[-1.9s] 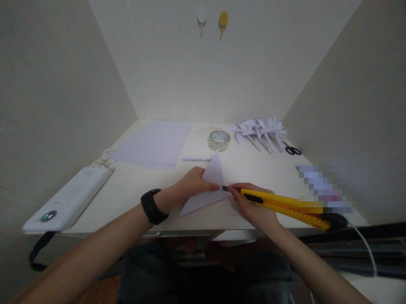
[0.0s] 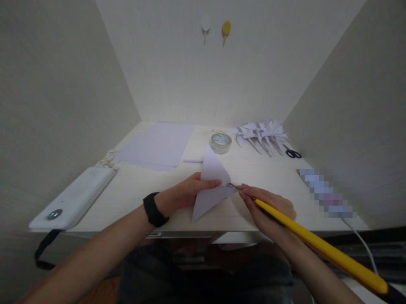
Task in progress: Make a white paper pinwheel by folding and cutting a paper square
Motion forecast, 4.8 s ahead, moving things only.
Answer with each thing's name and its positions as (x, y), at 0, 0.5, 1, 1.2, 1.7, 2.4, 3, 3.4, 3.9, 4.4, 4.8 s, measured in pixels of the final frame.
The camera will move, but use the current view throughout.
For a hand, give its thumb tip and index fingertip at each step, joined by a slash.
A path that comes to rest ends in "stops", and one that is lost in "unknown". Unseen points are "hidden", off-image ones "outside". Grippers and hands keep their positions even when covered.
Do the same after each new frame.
folded white paper square: (212, 182) (212, 186) (207, 198) (208, 199) (223, 194) (219, 191) (216, 188) (212, 184) (210, 182) stops
yellow utility knife: (308, 237) (328, 224) (302, 191) (289, 189) (280, 187) (280, 191) (304, 196) (305, 203) (301, 203) (301, 204) (304, 209)
left hand: (223, 184)/(225, 183) (222, 190)/(223, 188) (206, 203)/(213, 198) (210, 202)/(218, 196) (232, 215)/(233, 188) (230, 206)/(229, 198) (227, 202)/(230, 199) (225, 200)/(229, 203) stops
right hand: (244, 193)/(239, 192) (256, 190)/(256, 188) (264, 194)/(263, 190) (253, 195)/(253, 192) (249, 188)/(251, 186) (248, 191)/(249, 189) (256, 192)/(257, 190) (250, 196)/(250, 196) (247, 197)/(246, 198) stops

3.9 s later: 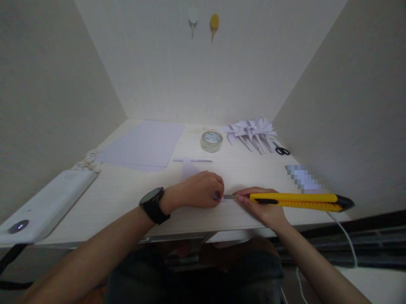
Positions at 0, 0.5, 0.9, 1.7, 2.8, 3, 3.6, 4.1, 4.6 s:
yellow utility knife: (289, 200) (289, 201) (292, 205) (292, 206) (290, 207) (289, 205) (289, 205) (290, 207) (291, 209)
left hand: (216, 199)/(219, 203) (217, 198)/(219, 202) (217, 198)/(218, 201) (216, 197)/(218, 200) (218, 197)/(221, 196) (216, 191)/(224, 190) (219, 189)/(222, 194) stops

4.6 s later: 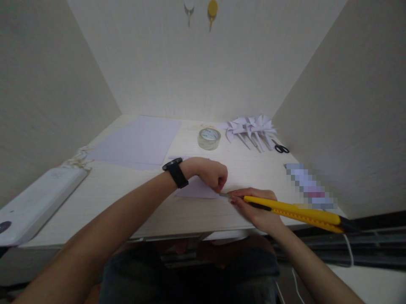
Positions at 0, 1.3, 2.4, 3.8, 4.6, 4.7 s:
yellow utility knife: (289, 211) (296, 226) (299, 196) (273, 173) (283, 169) (282, 168)
left hand: (215, 189)/(218, 193) (217, 189)/(218, 192) (216, 189)/(224, 186) (205, 210)/(205, 178) (181, 190)/(193, 185) (179, 180)/(187, 177)
right hand: (234, 197)/(232, 198) (235, 195)/(231, 196) (255, 185)/(255, 184) (275, 167)/(272, 167) (277, 167)/(283, 163) (278, 164)/(285, 163)

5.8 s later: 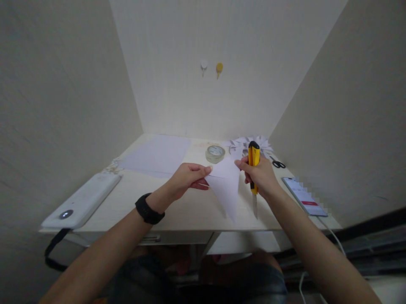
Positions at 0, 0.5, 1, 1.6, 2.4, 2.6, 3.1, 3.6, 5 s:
folded white paper square: (225, 180) (223, 163) (211, 145) (209, 154) (209, 165) (206, 165) (207, 161) (208, 162) (202, 153)
yellow utility knife: (254, 173) (249, 166) (228, 159) (229, 167) (233, 163) (234, 165) (233, 163) (236, 161) (259, 147)
left hand: (214, 171)/(211, 177) (210, 155)/(208, 158) (198, 141)/(206, 144) (201, 147)/(202, 154) (212, 157)/(206, 161) (211, 156)/(204, 161) (200, 144)/(202, 153) (195, 142)/(206, 151) (195, 152)/(195, 159)
right hand: (234, 162)/(241, 164) (229, 162)/(236, 160) (216, 147)/(222, 147) (217, 153)/(221, 153) (220, 150)/(215, 149) (220, 149)/(218, 153) (219, 158)/(215, 153) (221, 160)/(216, 156) (268, 130)/(256, 138)

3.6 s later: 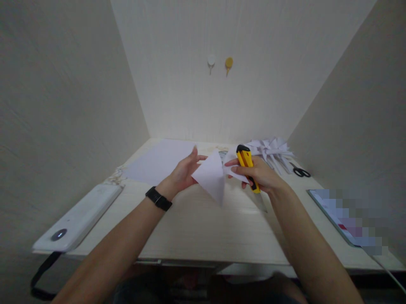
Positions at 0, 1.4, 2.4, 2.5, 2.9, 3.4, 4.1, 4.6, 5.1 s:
folded white paper square: (216, 173) (209, 161) (205, 155) stops
yellow utility knife: (250, 173) (282, 158) (245, 169) (245, 169) (245, 170) (245, 173) (246, 176) (241, 178) (226, 185)
left hand: (201, 150)/(214, 159) (201, 159)/(202, 168) (201, 155)/(201, 155) (201, 155)/(201, 155) (201, 155)/(201, 154) (200, 155)/(201, 155) (201, 155)/(200, 157) (200, 154)/(200, 162) (197, 154)/(194, 170)
right hand: (231, 171)/(225, 165) (297, 135)/(278, 145) (229, 160)/(231, 160) (229, 160)/(231, 160) (229, 160)/(231, 160) (227, 166)/(226, 164) (228, 166)/(227, 165) (219, 173)/(224, 167) (211, 186)/(219, 172)

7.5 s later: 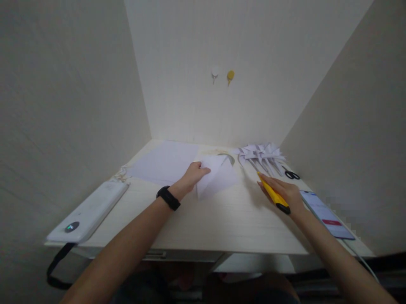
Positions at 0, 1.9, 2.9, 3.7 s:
folded white paper square: (214, 174) (220, 200) stops
yellow utility knife: (271, 192) (259, 193) (258, 192) hidden
left hand: (209, 172)/(211, 170) (143, 178)/(145, 179) (141, 180)/(144, 182) (205, 175)/(203, 168)
right hand: (265, 186)/(259, 174) (267, 192)/(250, 184) (268, 192)/(255, 187) (233, 181)/(228, 173)

